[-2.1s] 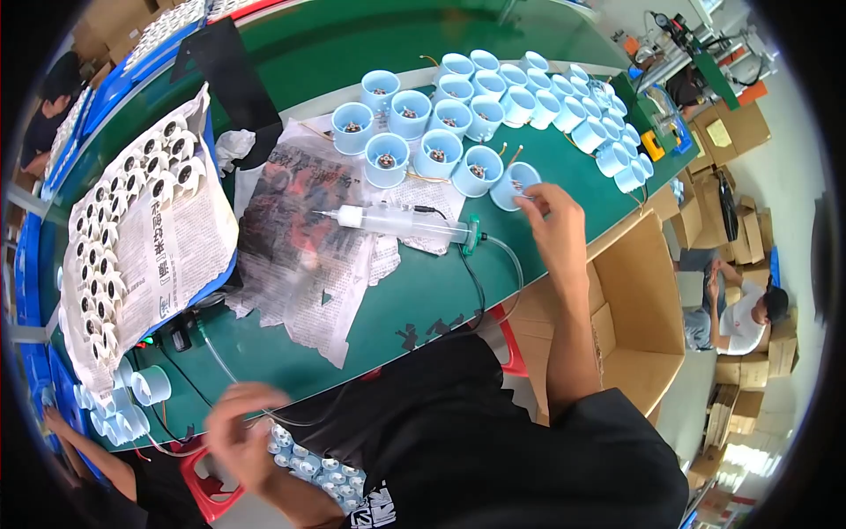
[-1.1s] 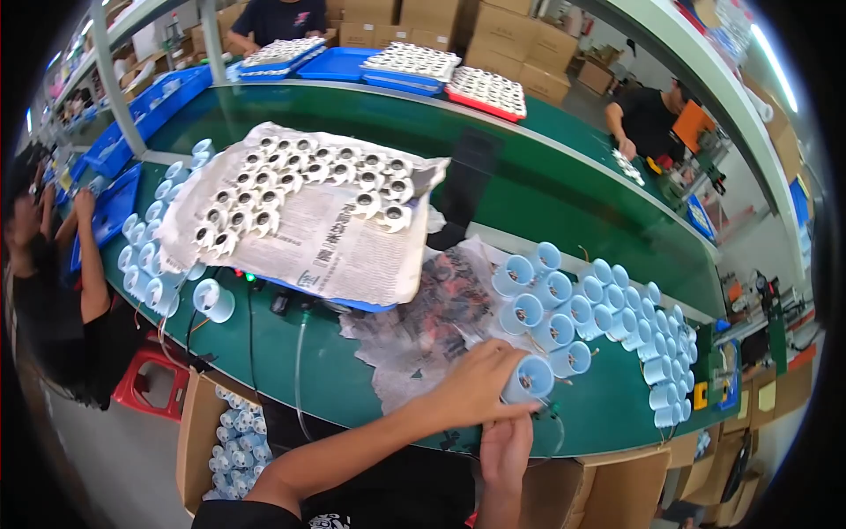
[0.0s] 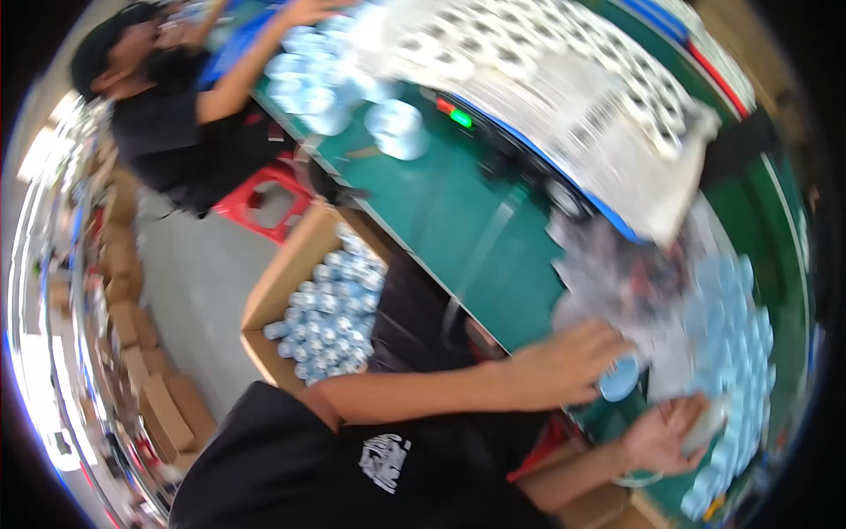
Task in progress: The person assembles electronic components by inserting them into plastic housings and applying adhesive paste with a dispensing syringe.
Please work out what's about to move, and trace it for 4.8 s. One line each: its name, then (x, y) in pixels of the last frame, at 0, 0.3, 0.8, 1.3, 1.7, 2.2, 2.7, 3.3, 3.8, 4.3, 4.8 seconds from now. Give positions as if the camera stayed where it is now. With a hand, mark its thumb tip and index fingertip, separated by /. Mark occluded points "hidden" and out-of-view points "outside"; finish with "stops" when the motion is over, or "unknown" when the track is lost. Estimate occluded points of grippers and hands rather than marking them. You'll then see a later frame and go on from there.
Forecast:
clear dispensing syringe: (705, 426) (654, 418) (655, 430) (653, 429) (651, 431) (685, 409) (658, 343) stops
white fan rotor: hidden hidden hidden hidden hidden hidden (502, 64) (526, 77) (611, 381) hidden hidden
left hand: (592, 393)/(628, 347) (576, 384)/(620, 338) (578, 385)/(623, 342) unknown
right hand: (702, 453)/(721, 415) (681, 445)/(680, 409) (672, 440)/(669, 410) (672, 438)/(667, 407) (673, 438)/(666, 407) (699, 431)/(694, 405) (689, 385)/(654, 374) (527, 101)/(523, 96) (632, 386)/(630, 385) (636, 371)/(637, 370) (628, 361)/(631, 364)

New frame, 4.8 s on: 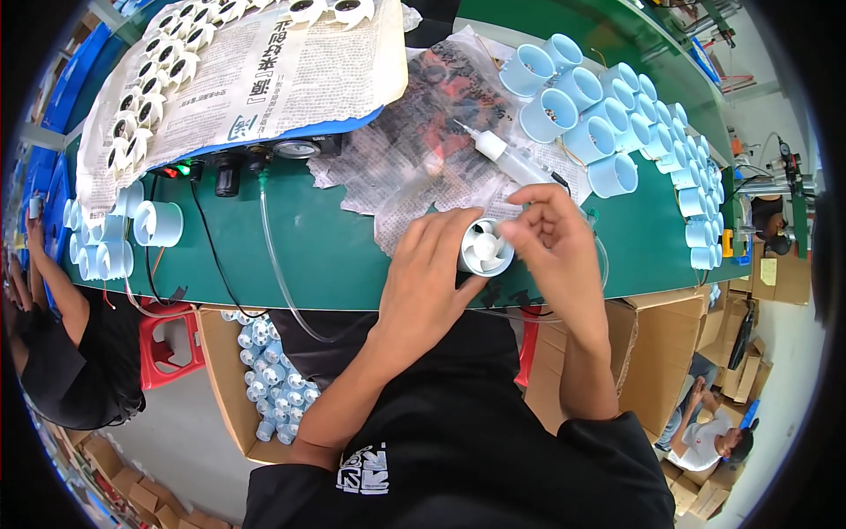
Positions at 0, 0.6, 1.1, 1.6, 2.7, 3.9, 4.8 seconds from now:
clear dispensing syringe: (524, 171) (524, 171) (524, 171) (524, 171) (524, 171) (524, 171) (646, 193)
light blue plastic housing: hidden (482, 252) (488, 244) (238, 218) hidden hidden hidden
light blue plastic housing: hidden hidden hidden hidden (718, 247) (569, 171) (488, 247)
white fan rotor: hidden (483, 250) (487, 244) (277, 188) hidden hidden hidden
right hand: (507, 221)/(514, 220) (495, 255)/(497, 244) (554, 221)/(546, 255) (575, 235)/(557, 253) (701, 242)/(696, 239) (559, 237)/(535, 208) (678, 213)/(659, 165)

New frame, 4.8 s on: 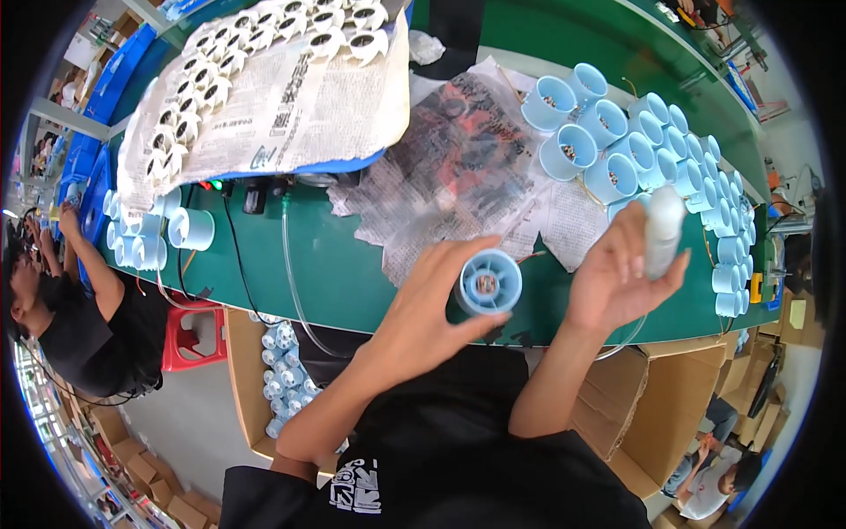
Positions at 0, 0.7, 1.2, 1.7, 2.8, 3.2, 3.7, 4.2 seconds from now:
clear dispensing syringe: (662, 234) (591, 310) (590, 311) (596, 309) (559, 219) stops
white fan rotor: (324, 44) hidden hidden hidden (313, 32) (316, 173) (485, 280) (479, 279)
left hand: (500, 317)/(495, 245) (483, 306)/(493, 241) (484, 306)/(492, 241) (485, 303)/(493, 240) (496, 301)/(494, 245) (489, 304)/(479, 252) (484, 309)/(491, 248) (481, 308)/(488, 246)
right hand: (692, 258)/(676, 204) (582, 314)/(584, 273) (583, 314)/(585, 273) (588, 316)/(592, 272) (339, 58)/(328, 54) (383, 198)/(361, 194) (509, 282)/(511, 279) (503, 288)/(501, 285)

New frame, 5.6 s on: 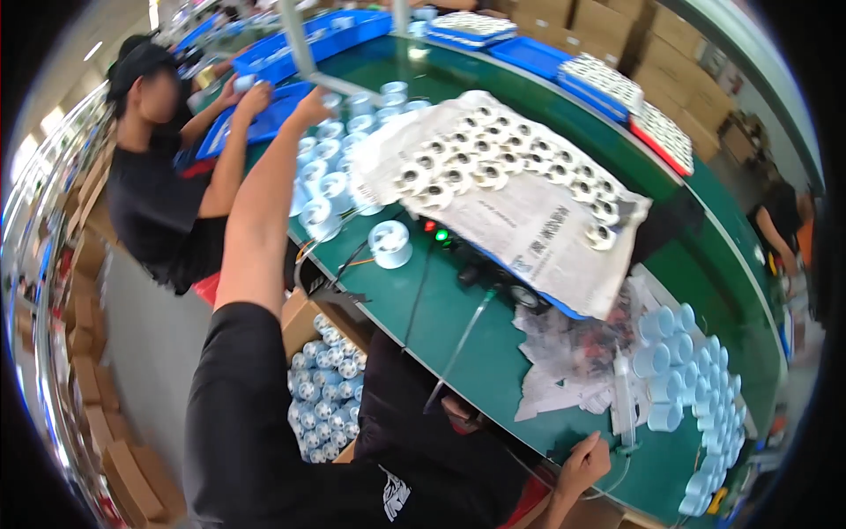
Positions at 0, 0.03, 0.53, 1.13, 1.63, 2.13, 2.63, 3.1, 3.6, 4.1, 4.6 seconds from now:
clear dispensing syringe: (625, 399) (625, 399) (625, 399) (625, 399) (625, 399) (624, 441) (682, 414) (627, 462) stops
light blue plastic housing: (328, 106) (350, 113) hidden hidden hidden hidden hidden hidden hidden hidden hidden
light blue plastic housing: hidden hidden (712, 495) (680, 463) (661, 418) (642, 484) (584, 418) stops
white fan rotor: (328, 102) (351, 110) hidden hidden hidden hidden hidden hidden hidden hidden hidden
left hand: (355, 119)/(350, 93) (356, 125)/(354, 99) (366, 103)/(372, 91) (576, 475)/(620, 436) (646, 432)/(661, 392) (603, 506)/(650, 461) (558, 437)/(580, 402) stops
right hand: (599, 438)/(583, 456) (597, 439)/(582, 457) (664, 486)/(650, 496) (665, 483)/(667, 485) (620, 448)/(617, 424) (628, 446)/(640, 429) (696, 432)/(704, 397) (628, 459)/(626, 441) stops

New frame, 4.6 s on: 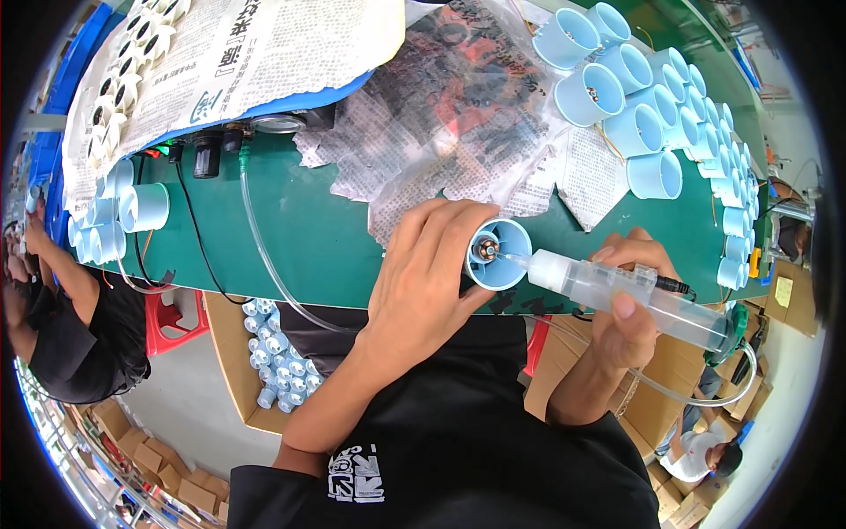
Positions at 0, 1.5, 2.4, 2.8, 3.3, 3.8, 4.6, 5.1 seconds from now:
clear dispensing syringe: (627, 296) hidden (579, 182) stops
light blue plastic housing: (497, 254) (497, 250) (492, 247) (505, 243) (508, 233) (45, 128) hidden hidden
white fan rotor: hidden (159, 52) (488, 249) (502, 241) (503, 232) hidden hidden hidden
left hand: (482, 279)/(492, 212) (494, 280)/(484, 214) (481, 279)/(480, 203) (488, 273)/(492, 197) (505, 264)/(501, 233) unknown
right hand: (621, 304)/(606, 254) (179, 64)/(178, 58) (530, 247)/(539, 212) (561, 243)/(568, 278) (585, 219)/(574, 261) (548, 226)/(549, 255) (517, 242)/(529, 272) (747, 266)/(746, 268)

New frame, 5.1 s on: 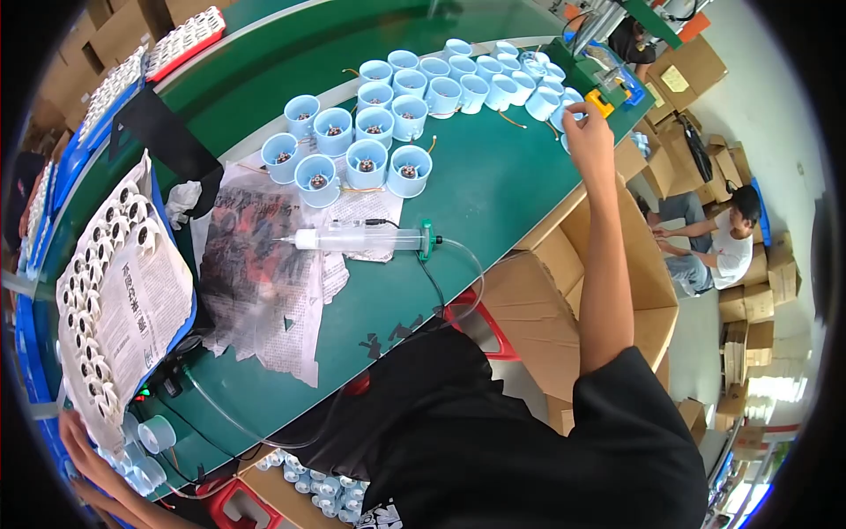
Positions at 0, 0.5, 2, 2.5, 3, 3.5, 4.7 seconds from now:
clear dispensing syringe: (364, 239) (364, 239) (393, 251) (428, 255) (423, 279) (421, 280) (352, 216)
light blue plastic housing: (571, 119) (475, 175) (427, 331) (348, 310) stops
left hand: (75, 428)/(69, 413) (353, 378)/(317, 344) (437, 349)/(401, 280) (365, 335)/(322, 297) stops
right hand: (561, 118)/(566, 118) (511, 190)/(504, 181) (405, 246)/(369, 223) (439, 241)/(409, 234) (409, 280)/(394, 264) (407, 281)/(393, 265) (393, 211)/(358, 234)

